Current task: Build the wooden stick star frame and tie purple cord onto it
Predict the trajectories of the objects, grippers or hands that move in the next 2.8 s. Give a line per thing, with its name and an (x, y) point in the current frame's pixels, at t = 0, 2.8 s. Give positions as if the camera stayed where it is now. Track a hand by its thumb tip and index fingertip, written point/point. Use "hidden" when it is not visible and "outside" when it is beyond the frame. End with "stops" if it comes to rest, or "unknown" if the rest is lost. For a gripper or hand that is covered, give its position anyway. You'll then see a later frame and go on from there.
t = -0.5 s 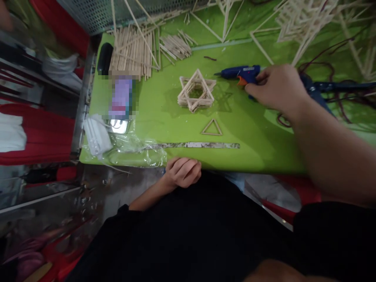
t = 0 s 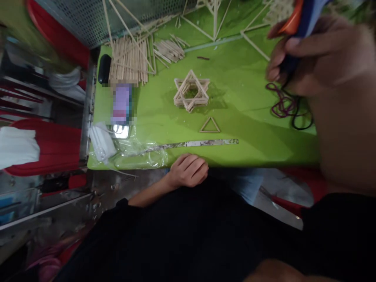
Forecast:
small blue glue gun with orange trigger: (305, 17) (253, 96)
left hand: (205, 168)/(206, 165) (188, 142)/(180, 128)
right hand: (272, 49)/(282, 35) (231, 105)/(245, 113)

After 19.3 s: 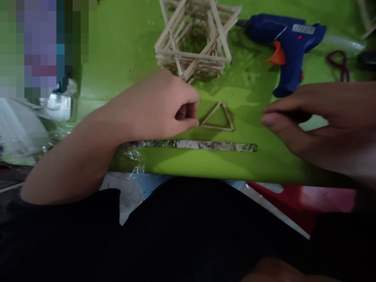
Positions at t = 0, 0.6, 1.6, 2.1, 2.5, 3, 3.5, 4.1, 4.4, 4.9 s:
clear plastic wrapper: (126, 157) (126, 157) (126, 157) (126, 157) (126, 157) (126, 157) (126, 157) (126, 157) (88, 159) (84, 174)
left hand: (193, 121)/(187, 126) (197, 122)/(188, 125) (195, 122)/(186, 124) (194, 125)/(186, 125) (197, 123)/(187, 123) (192, 140)/(181, 140) outside unknown
right hand: (259, 121)/(260, 118) (244, 138)/(244, 131) (239, 146)/(238, 132) (271, 118)/(289, 124) (293, 72)/(298, 86) outside outside (212, 176)/(209, 139) (124, 166)/(129, 168) (93, 160)/(114, 156)

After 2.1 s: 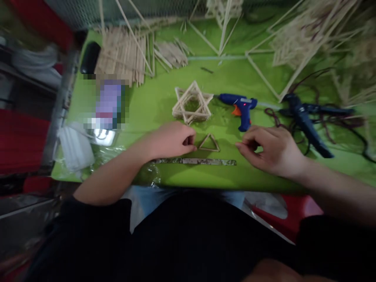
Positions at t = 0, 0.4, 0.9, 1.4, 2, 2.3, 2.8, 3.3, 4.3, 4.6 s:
clear plastic wrapper: (126, 163) (126, 163) (126, 163) (126, 163) (126, 163) (114, 178) (111, 190) (102, 176) (106, 161) (109, 147)
left hand: (194, 148)/(189, 148) (196, 147)/(189, 147) (193, 156)/(186, 156) outside/(180, 254) outside/(243, 281) outside (115, 209)/(120, 190) (99, 196)/(84, 182) (99, 183)/(91, 168) (135, 170)/(139, 151)
right hand: (237, 143)/(246, 147) (242, 121)/(248, 127) (303, 83)/(314, 91) (327, 71)/(349, 91) (204, 174)/(202, 154) (146, 176)/(147, 179) (134, 169)/(142, 168) (123, 175)/(128, 171) (124, 190)/(121, 182) (140, 196)/(136, 185)

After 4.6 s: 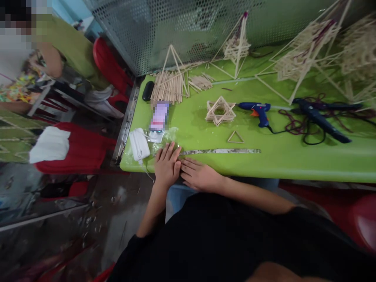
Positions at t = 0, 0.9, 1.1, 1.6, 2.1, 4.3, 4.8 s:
purple cord: (292, 124) (292, 124) (292, 124) (290, 122) hidden (167, 199) (203, 192)
clear plastic wrapper: (163, 141) (165, 135) (164, 137) (165, 144) (164, 140) (165, 162) (165, 162)
left hand: (179, 159)/(180, 146) (183, 164)/(175, 141) (182, 162)/(174, 143) (169, 159)/(164, 151) (177, 157)/(173, 148) (50, 248)/(78, 252) (94, 203)/(106, 211)
right hand: (182, 180)/(178, 172) (290, 151)/(290, 153) (288, 150)/(289, 151) (323, 87)/(317, 87) unknown

